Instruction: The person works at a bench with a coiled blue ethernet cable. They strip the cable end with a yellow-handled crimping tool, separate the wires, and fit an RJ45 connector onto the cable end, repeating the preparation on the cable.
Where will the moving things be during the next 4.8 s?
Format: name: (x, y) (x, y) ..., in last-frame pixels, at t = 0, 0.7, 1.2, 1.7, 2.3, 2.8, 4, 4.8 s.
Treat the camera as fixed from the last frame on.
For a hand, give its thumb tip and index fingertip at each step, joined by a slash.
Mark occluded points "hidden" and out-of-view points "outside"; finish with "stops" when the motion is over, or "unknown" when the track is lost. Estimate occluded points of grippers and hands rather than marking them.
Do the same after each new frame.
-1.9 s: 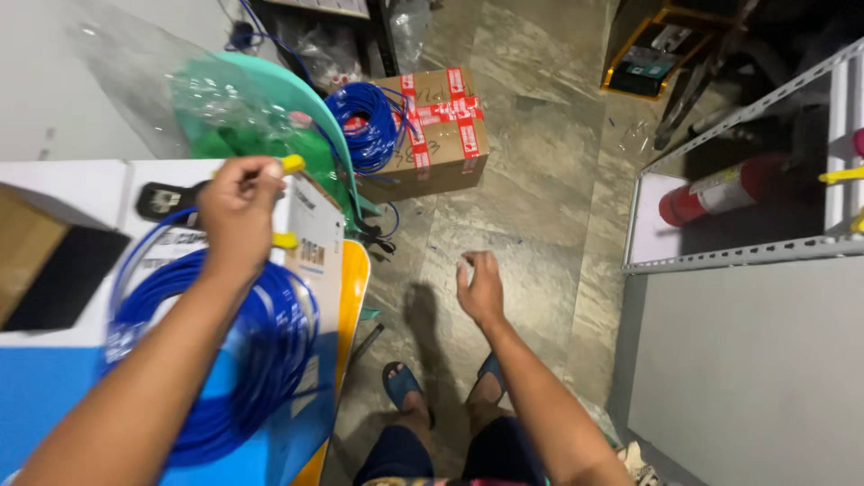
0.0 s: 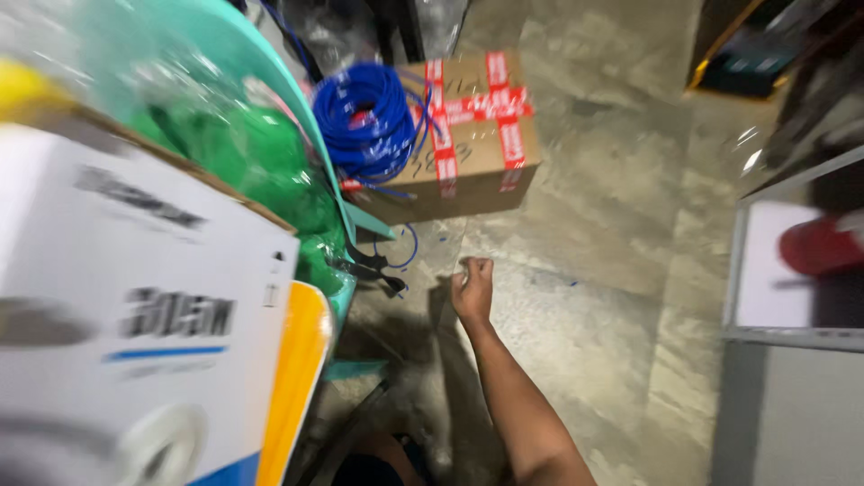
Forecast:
coiled blue ethernet cable: hidden (33, 468) (164, 426) (155, 425) (175, 397) (131, 409) (152, 405) (152, 404)
clear RJ45 connector: (464, 279) (394, 133) (295, 127) (325, 111) (305, 115) (312, 111) (294, 73) (250, 76)
right hand: (457, 273)/(460, 260) (380, 149)/(382, 126) (299, 118)/(313, 130) (326, 105)/(343, 123) (310, 112)/(321, 123) (314, 103)/(331, 119) (309, 63)/(314, 37) (268, 54)/(270, 52)

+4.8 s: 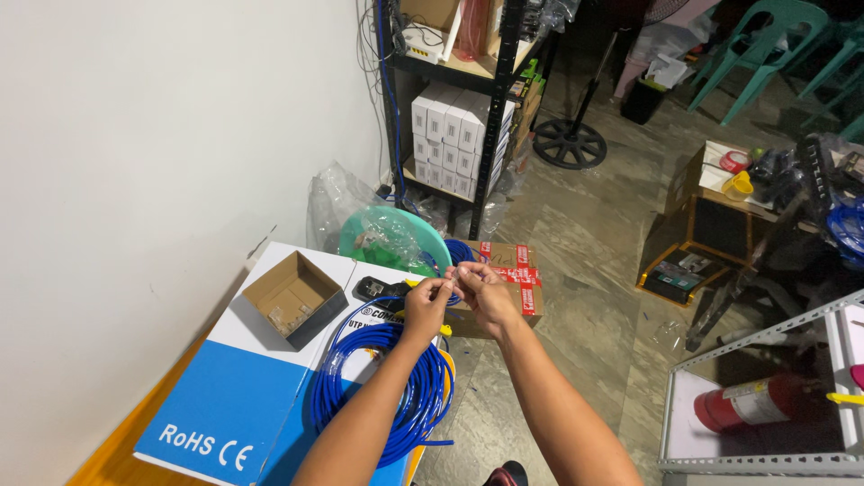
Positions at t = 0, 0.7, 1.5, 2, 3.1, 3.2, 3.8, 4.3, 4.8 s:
left hand: (451, 283)/(453, 285) (447, 283)/(452, 285) (443, 284)/(446, 282) (441, 284)/(443, 282) (438, 282)/(424, 283) (438, 281)/(424, 283) (447, 284)/(447, 281) (442, 288)/(451, 294) (437, 286)/(446, 293)
right hand: (464, 269)/(461, 266) (461, 272)/(455, 266) (456, 274)/(450, 268) (453, 276)/(449, 270) (450, 273)/(448, 269) (450, 274)/(448, 269) (456, 264)/(453, 257) (450, 268)/(439, 274) (445, 269)/(434, 277)

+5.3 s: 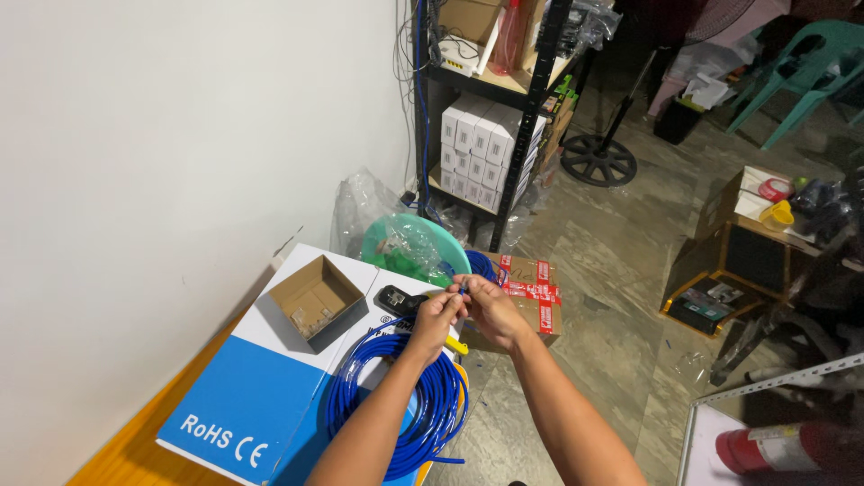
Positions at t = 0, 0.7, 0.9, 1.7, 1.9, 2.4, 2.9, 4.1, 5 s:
yellow-handled crimping tool: (414, 308) (414, 308) (414, 308) (414, 308) (414, 308) (414, 308) (414, 308) (463, 293) (508, 295)
clear RJ45 connector: (463, 288) (461, 291) (465, 288) (459, 292) (456, 292) (456, 292) (461, 283) (454, 256) (463, 257)
left hand: (459, 298)/(468, 302) (461, 300)/(468, 306) (462, 299)/(470, 304) (460, 303)/(466, 307) (459, 301)/(465, 303) (461, 301)/(468, 301) (461, 295)/(466, 290) (447, 264)/(452, 258) (458, 270)/(467, 270)
right hand: (473, 277)/(454, 280) (469, 284)/(454, 292) (472, 282)/(455, 286) (465, 278)/(453, 288) (466, 280)/(453, 292) (469, 284)/(455, 297) (469, 291)/(465, 275) (467, 306)/(466, 312) (508, 323)/(487, 305)

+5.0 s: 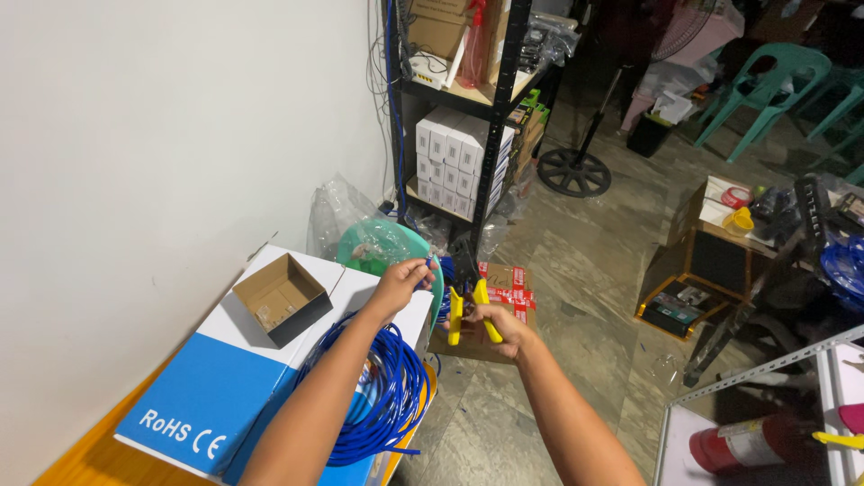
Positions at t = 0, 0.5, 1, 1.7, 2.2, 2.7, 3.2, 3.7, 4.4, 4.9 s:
yellow-handled crimping tool: (467, 285) (457, 287) (443, 287) (444, 280) (446, 274) (446, 276) (452, 277) (457, 281) (478, 290) (467, 292)
right hand: (475, 319)/(456, 303) (462, 318)/(446, 305) (446, 315)/(439, 309) (445, 306)/(436, 301) (443, 299)/(435, 297) (438, 296)/(435, 297) (452, 302)/(442, 304) (461, 316)/(448, 312) (482, 330)/(476, 301) (470, 332)/(480, 291)

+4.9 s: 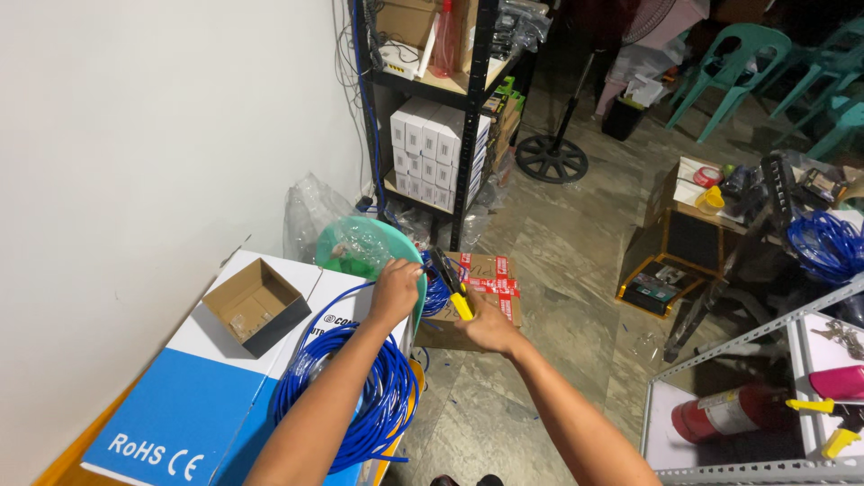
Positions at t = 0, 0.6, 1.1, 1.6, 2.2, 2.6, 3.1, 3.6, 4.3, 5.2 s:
yellow-handled crimping tool: (452, 288) (437, 307) (427, 316) (427, 314) (439, 306) (432, 313) (426, 315) (427, 313) (426, 315) (437, 307)
left hand: (416, 272)/(420, 269) (407, 280)/(416, 273) (398, 292)/(412, 283) (398, 289)/(412, 281) (405, 285)/(412, 281) (400, 287)/(414, 281) (397, 291)/(415, 279) (398, 290)/(416, 278) (399, 290)/(417, 278) (407, 282)/(413, 280)
right hand: (456, 326)/(465, 284) (432, 336)/(458, 298) (417, 347)/(457, 296) (421, 344)/(466, 292) (434, 327)/(461, 293) (422, 337)/(461, 303) (418, 342)/(456, 310) (422, 341)/(458, 314) (414, 339)/(455, 314) (431, 333)/(456, 294)

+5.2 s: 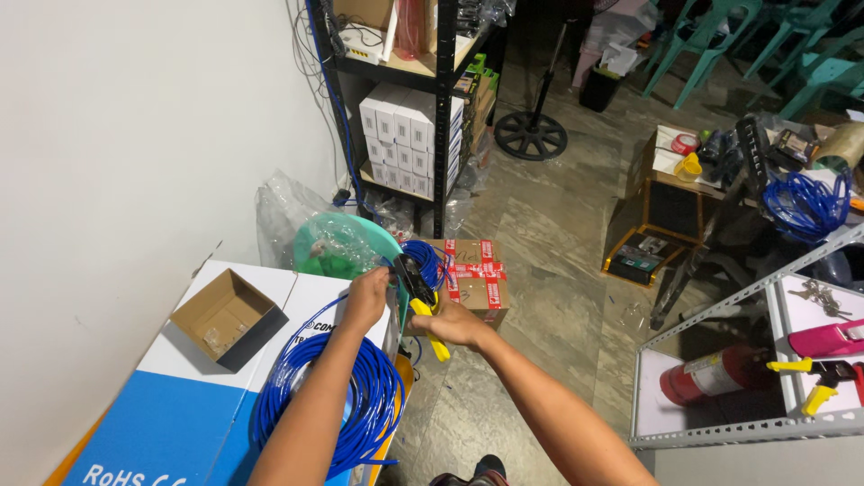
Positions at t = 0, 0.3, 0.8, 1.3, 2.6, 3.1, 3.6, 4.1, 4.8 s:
yellow-handled crimping tool: (419, 297) (418, 302) (407, 310) (400, 300) (406, 303) stops
right hand: (413, 324)/(438, 282) (413, 330)/(440, 289) (400, 337)/(433, 307) (392, 330)/(431, 302) (399, 332)/(435, 304) (395, 332)/(437, 298) (400, 336)/(438, 299) stops

